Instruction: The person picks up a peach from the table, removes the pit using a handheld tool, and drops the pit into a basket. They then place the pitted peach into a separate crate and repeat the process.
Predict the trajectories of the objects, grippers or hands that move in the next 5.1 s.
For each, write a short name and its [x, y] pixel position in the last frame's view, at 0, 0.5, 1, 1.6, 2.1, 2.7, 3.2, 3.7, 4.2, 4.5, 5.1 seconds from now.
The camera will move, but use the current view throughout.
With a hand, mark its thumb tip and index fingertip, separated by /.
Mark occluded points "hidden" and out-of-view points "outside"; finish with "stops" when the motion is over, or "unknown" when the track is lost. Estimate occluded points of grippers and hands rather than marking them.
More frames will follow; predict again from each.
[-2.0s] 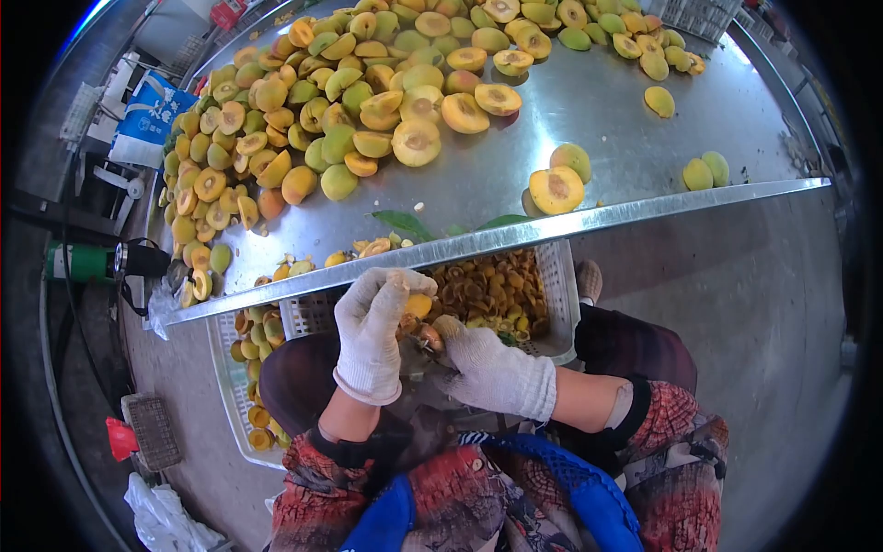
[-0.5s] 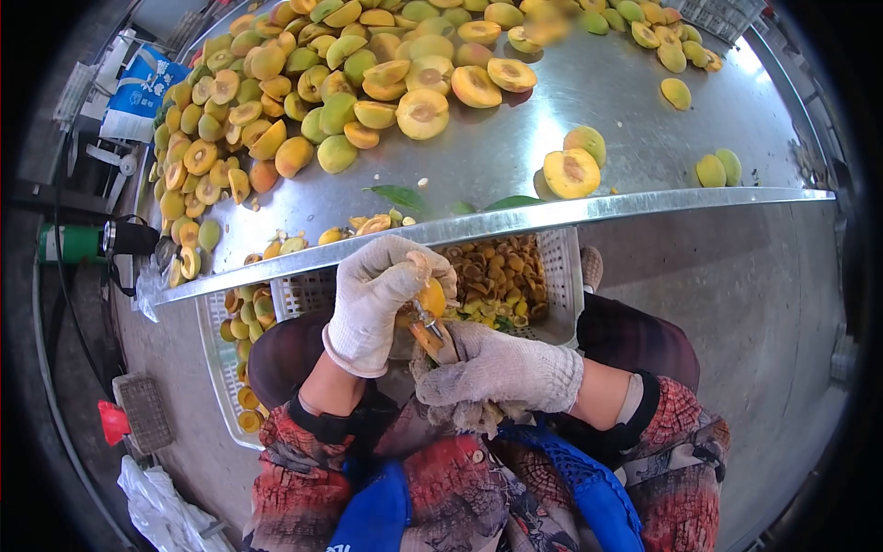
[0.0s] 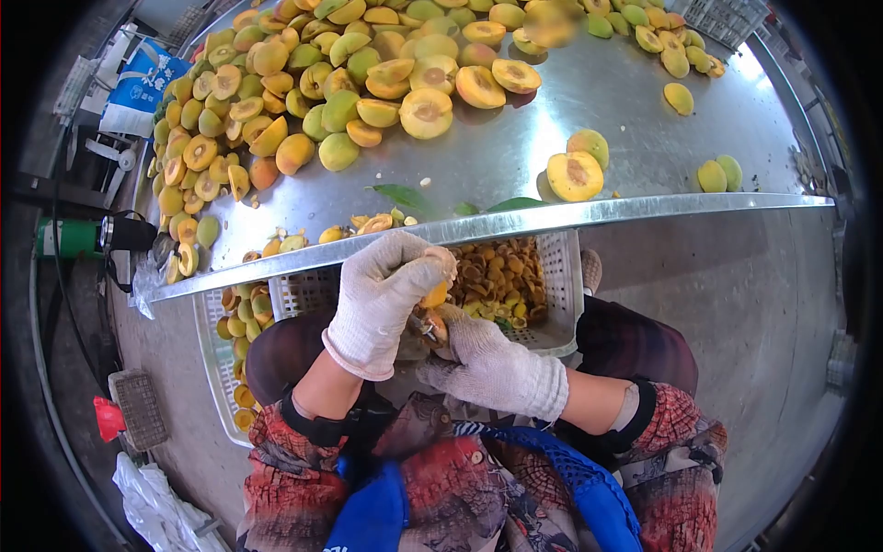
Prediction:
pitting tool with wooden handle: [433, 324] [433, 319] [427, 330] [449, 315] [461, 306] [493, 255] [536, 222] [540, 205] [479, 262] [484, 257] [458, 300]
yellow peach half: [433, 290] [431, 284] [428, 291] [284, 291] hidden hidden hidden hidden hidden hidden hidden
large yellow peach half: [426, 113] [426, 113] [426, 113] [426, 113] [426, 113] [454, 126] [425, 171] [449, 249] [428, 253] [417, 256] [431, 287]
left hand: [442, 258]/[441, 264] [434, 244]/[434, 252] [403, 251]/[433, 260] [224, 267]/[263, 255] [275, 226]/[260, 190] [450, 126]/[449, 109] [436, 153]/[439, 131] [371, 195]/[459, 189] [445, 229]/[485, 216] [362, 215]/[421, 191] [379, 247]/[434, 228]
right hand: [419, 371]/[421, 335] [417, 358]/[420, 323] [424, 385]/[421, 384] [486, 317]/[489, 307] [494, 310]/[496, 299] [487, 295]/[496, 262] [503, 253]/[519, 207] [515, 241]/[531, 200] [497, 279]/[496, 240] [480, 299]/[493, 265] [458, 346]/[451, 300]

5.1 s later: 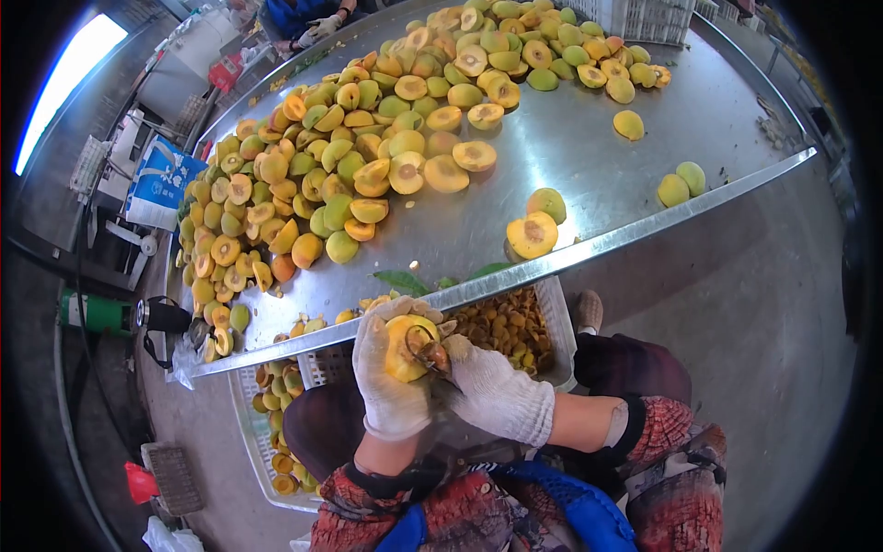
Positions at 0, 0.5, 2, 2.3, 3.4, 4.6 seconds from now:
pitting tool with wooden handle: [435, 355] [437, 376] [436, 388] [432, 389] [464, 363] [452, 327]
yellow-orange peach half: [531, 235] [531, 235] [531, 235] [531, 235] [531, 235] [396, 288]
left hand: [365, 323]/[405, 304] [392, 344]/[415, 324] [429, 346]/[448, 340] [417, 350]/[445, 345] [297, 341]/[282, 311] [369, 271]/[395, 256]
right hand: [438, 389]/[430, 355] [437, 409]/[436, 382] [428, 428]/[431, 417] [428, 437]/[432, 428] [491, 367]/[490, 358] [445, 367]/[457, 335]

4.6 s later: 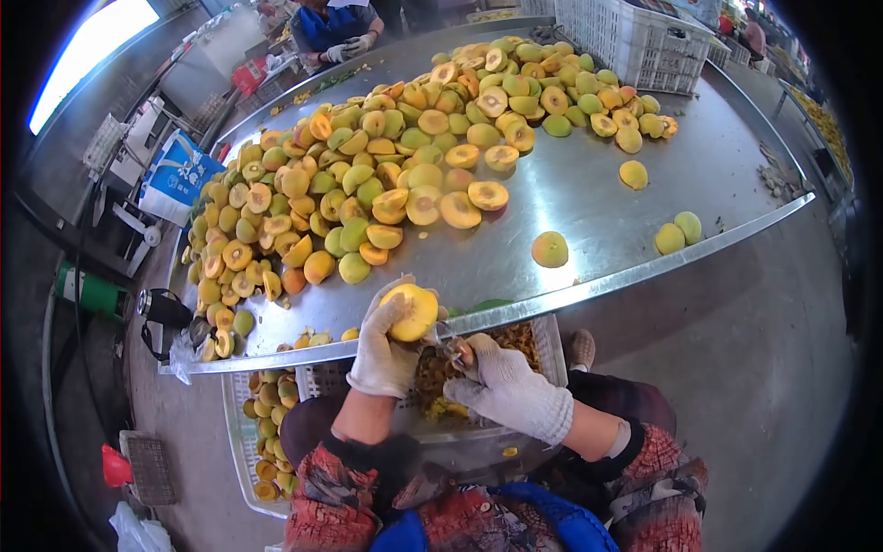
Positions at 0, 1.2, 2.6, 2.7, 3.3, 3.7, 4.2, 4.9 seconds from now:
pitting tool with wooden handle: [459, 352] [441, 390] [454, 385] [454, 381] [442, 385] [436, 274] [416, 246] [418, 248]
yellow-orange peach half: [410, 312] [437, 362] [356, 347] [293, 368] hidden hidden hidden hidden
left hand: [387, 294]/[411, 283] [424, 345]/[443, 345] [356, 338]/[355, 320] [285, 353]/[285, 345] [293, 354]/[280, 336] [388, 266]/[384, 247] [401, 265]/[403, 250] [401, 264]/[404, 253]
right hand: [451, 387]/[463, 360] [436, 414]/[440, 393] [465, 395]/[473, 388] [463, 386]/[480, 377] [450, 391]/[463, 386] [417, 300]/[428, 262] [397, 272]/[404, 250] [399, 275]/[406, 247]

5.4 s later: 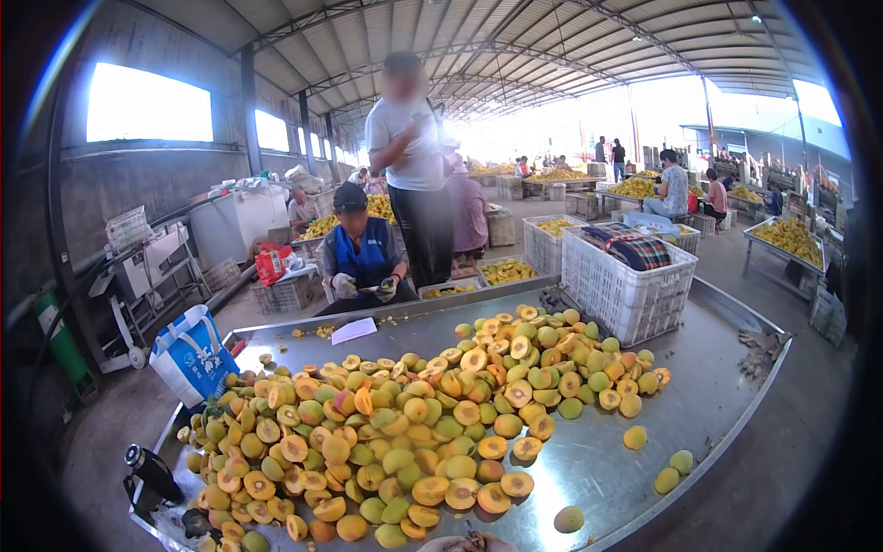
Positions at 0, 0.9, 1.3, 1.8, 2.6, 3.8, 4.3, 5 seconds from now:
pitting tool with wooden handle: [476, 540] [625, 488] [685, 473] [584, 543] outside outside outside outside
yellow-green peach half: [568, 519] [568, 519] [574, 517] [532, 524] outside outside outside outside
left hand: [459, 551]/[458, 541] outside/[451, 537] [584, 528]/[585, 503] [529, 514]/[547, 503] outside outside outside outside
right hand: outside/[462, 543] [599, 507]/[607, 495] [661, 491]/[665, 482] outside/[584, 547] outside outside outside outside

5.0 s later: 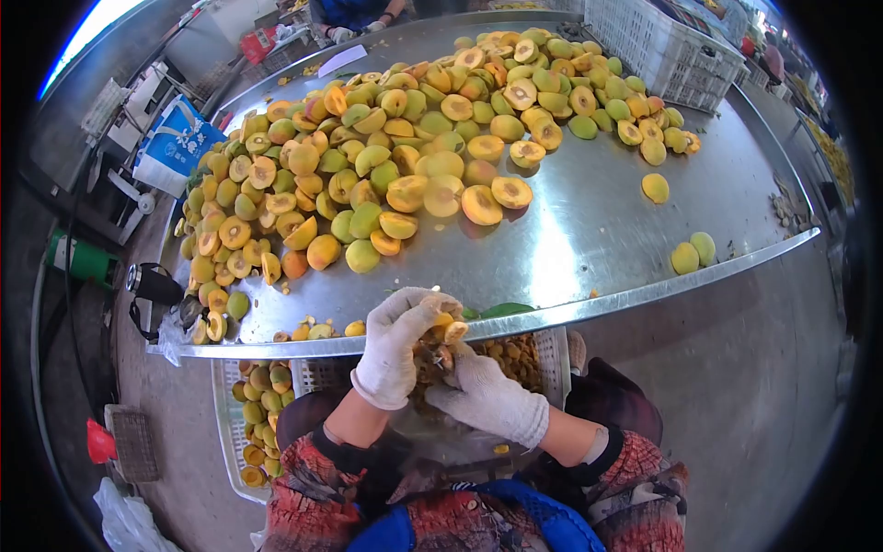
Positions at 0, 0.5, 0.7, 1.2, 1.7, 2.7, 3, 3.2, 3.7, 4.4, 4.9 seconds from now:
pitting tool with wooden handle: [441, 356] [445, 369] [437, 379] [452, 358] [440, 353] [520, 278] [494, 297] [509, 286] [474, 321] [467, 324] [447, 353]
blushed yellow peach half: [399, 225] [399, 225] [399, 225] [399, 225] [399, 225] [460, 314] [449, 340] [429, 331] [410, 334] [449, 360] [419, 335]
left hand: [430, 300]/[446, 305] [408, 302]/[440, 303] [405, 294]/[436, 298] [294, 328]/[303, 324] [387, 251]/[380, 222] [450, 349]/[435, 294] [433, 303]/[448, 305] [391, 294]/[422, 297] [375, 309]/[400, 295] [431, 323]/[449, 315] [386, 317]/[416, 297]
right hand: [428, 395]/[440, 353] [451, 414]/[434, 406] [431, 429]/[425, 409] [477, 376]/[481, 359] [449, 375]/[458, 355] [505, 296]/[487, 291] [475, 317]/[477, 301] [473, 321]/[487, 307] [453, 347]/[468, 321] [464, 348]/[466, 326] [448, 379]/[444, 351]

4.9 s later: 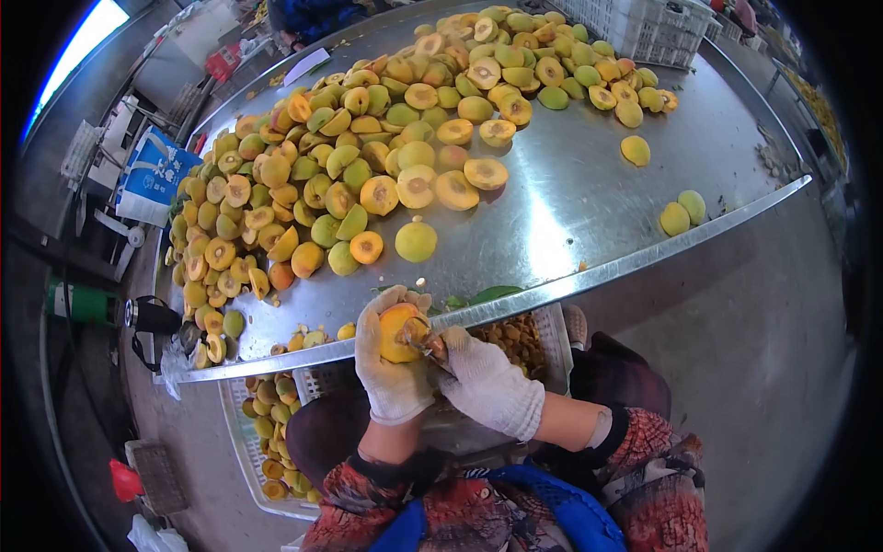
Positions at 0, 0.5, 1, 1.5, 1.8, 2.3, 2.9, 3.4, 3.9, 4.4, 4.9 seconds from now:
pitting tool with wooden handle: [433, 346] [427, 366] [429, 387] [425, 390] [420, 392] [417, 380] [450, 370] [444, 369] [438, 338] [431, 347] [427, 360]
blushed yellow peach half: [402, 333] [407, 351] [413, 357] [415, 357] [419, 358] [401, 354] hidden hidden hidden hidden hidden
small orange peach half: [366, 247] [366, 247] [366, 247] [366, 247] [366, 247] [366, 247] [366, 247] [371, 246] [391, 301] [400, 339] [409, 347]
left hand: [365, 319]/[394, 294] [369, 331]/[395, 318] [391, 344]/[411, 332] [423, 350]/[437, 350] [414, 343]/[433, 340] [390, 326]/[409, 325] [269, 363]/[250, 348] [359, 249]/[361, 231] [389, 294]/[394, 273] [353, 308]/[401, 311] [374, 316]/[404, 321]
right hand: [437, 373]/[431, 344] [428, 396]/[426, 368] [428, 414]/[422, 392] [419, 424]/[420, 396] [413, 435]/[419, 432] [424, 403]/[418, 377] [472, 370]/[479, 363] [468, 369]/[473, 364] [433, 369]/[439, 331] [440, 377]/[440, 348] [434, 395]/[432, 363]

